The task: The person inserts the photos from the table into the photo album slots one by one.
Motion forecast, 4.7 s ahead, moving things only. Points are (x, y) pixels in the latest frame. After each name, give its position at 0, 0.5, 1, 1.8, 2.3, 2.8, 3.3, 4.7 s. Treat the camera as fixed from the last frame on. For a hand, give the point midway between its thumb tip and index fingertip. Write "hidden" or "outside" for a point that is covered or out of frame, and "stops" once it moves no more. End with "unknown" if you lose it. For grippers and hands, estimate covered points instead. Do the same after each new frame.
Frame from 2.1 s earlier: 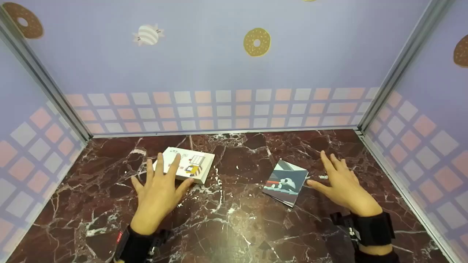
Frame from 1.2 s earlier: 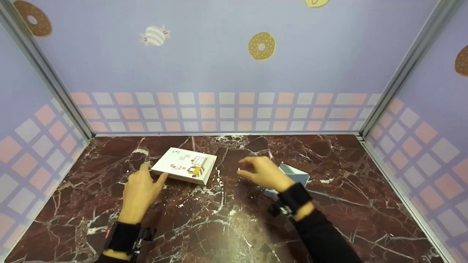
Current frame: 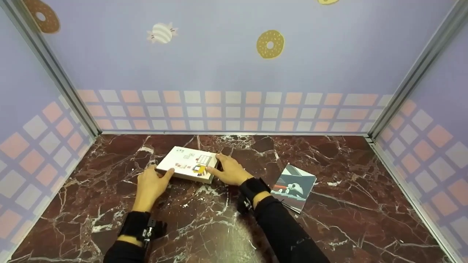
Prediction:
white illustrated photo album: (188, 164) (191, 164) (191, 166) (203, 183) (211, 194) (219, 204) (230, 218) (249, 237)
left hand: (164, 166) (165, 163) (165, 163) (175, 164) (184, 169) (193, 177) (208, 190) (227, 210)
right hand: (210, 158) (212, 161) (213, 165) (224, 183) (227, 195) (236, 210) (252, 228) (276, 221)

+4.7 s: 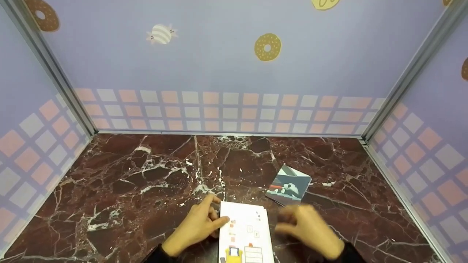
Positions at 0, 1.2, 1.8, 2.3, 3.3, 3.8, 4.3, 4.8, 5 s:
white illustrated photo album: (245, 235) (250, 237) (254, 238) (262, 238) (264, 236) stops
dark blue cartoon photo: (289, 186) (297, 174) stops
stack of photos: (289, 188) (297, 176) (299, 173) stops
left hand: (224, 209) (230, 210) (234, 210) (242, 210) (243, 209) (245, 213) (279, 254) (288, 260) (287, 260)
right hand: (272, 220) (301, 186) (299, 182) (275, 205) (276, 206) (277, 201) stops

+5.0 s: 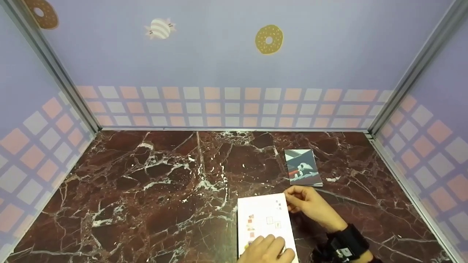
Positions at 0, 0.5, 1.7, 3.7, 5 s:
white illustrated photo album: (266, 229) (266, 228) (255, 233) (245, 236) (244, 236)
left hand: (289, 256) (286, 256) (213, 249) (193, 262) (258, 238)
right hand: (279, 195) (279, 206) (276, 207) (275, 206) (282, 195)

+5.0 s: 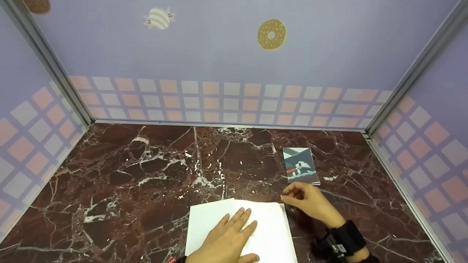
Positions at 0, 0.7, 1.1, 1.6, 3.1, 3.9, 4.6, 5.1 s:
right hand: (280, 194) (305, 168) (305, 169) (307, 165) (313, 166) (312, 167) (314, 165) (319, 160)

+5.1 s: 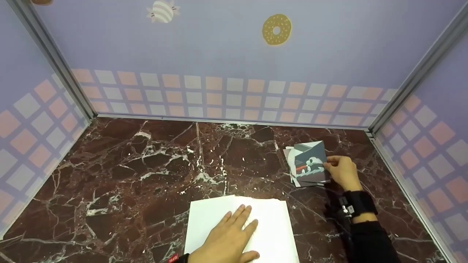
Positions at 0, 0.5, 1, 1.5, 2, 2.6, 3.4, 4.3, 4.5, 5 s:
dark blue cartoon photo: (310, 161) (310, 154) (289, 155) (269, 162) (263, 167) (263, 167) (260, 175) (263, 175) (263, 174) (262, 178)
right hand: (322, 158) (321, 155) (297, 161) (276, 172) (270, 177) (269, 178) (270, 183) (274, 184) stops

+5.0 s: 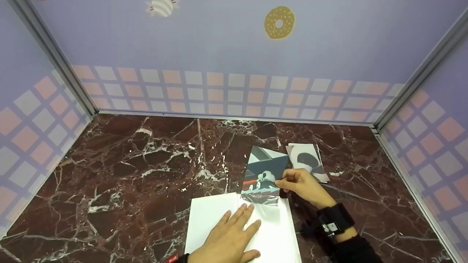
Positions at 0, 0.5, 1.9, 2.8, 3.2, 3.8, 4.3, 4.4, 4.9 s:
dark blue cartoon photo: (264, 175) (261, 176) (257, 187) (257, 193) (257, 198) (258, 199) (259, 203) stops
right hand: (276, 183) (273, 180) (268, 164) (262, 169) (262, 173) (260, 175) stops

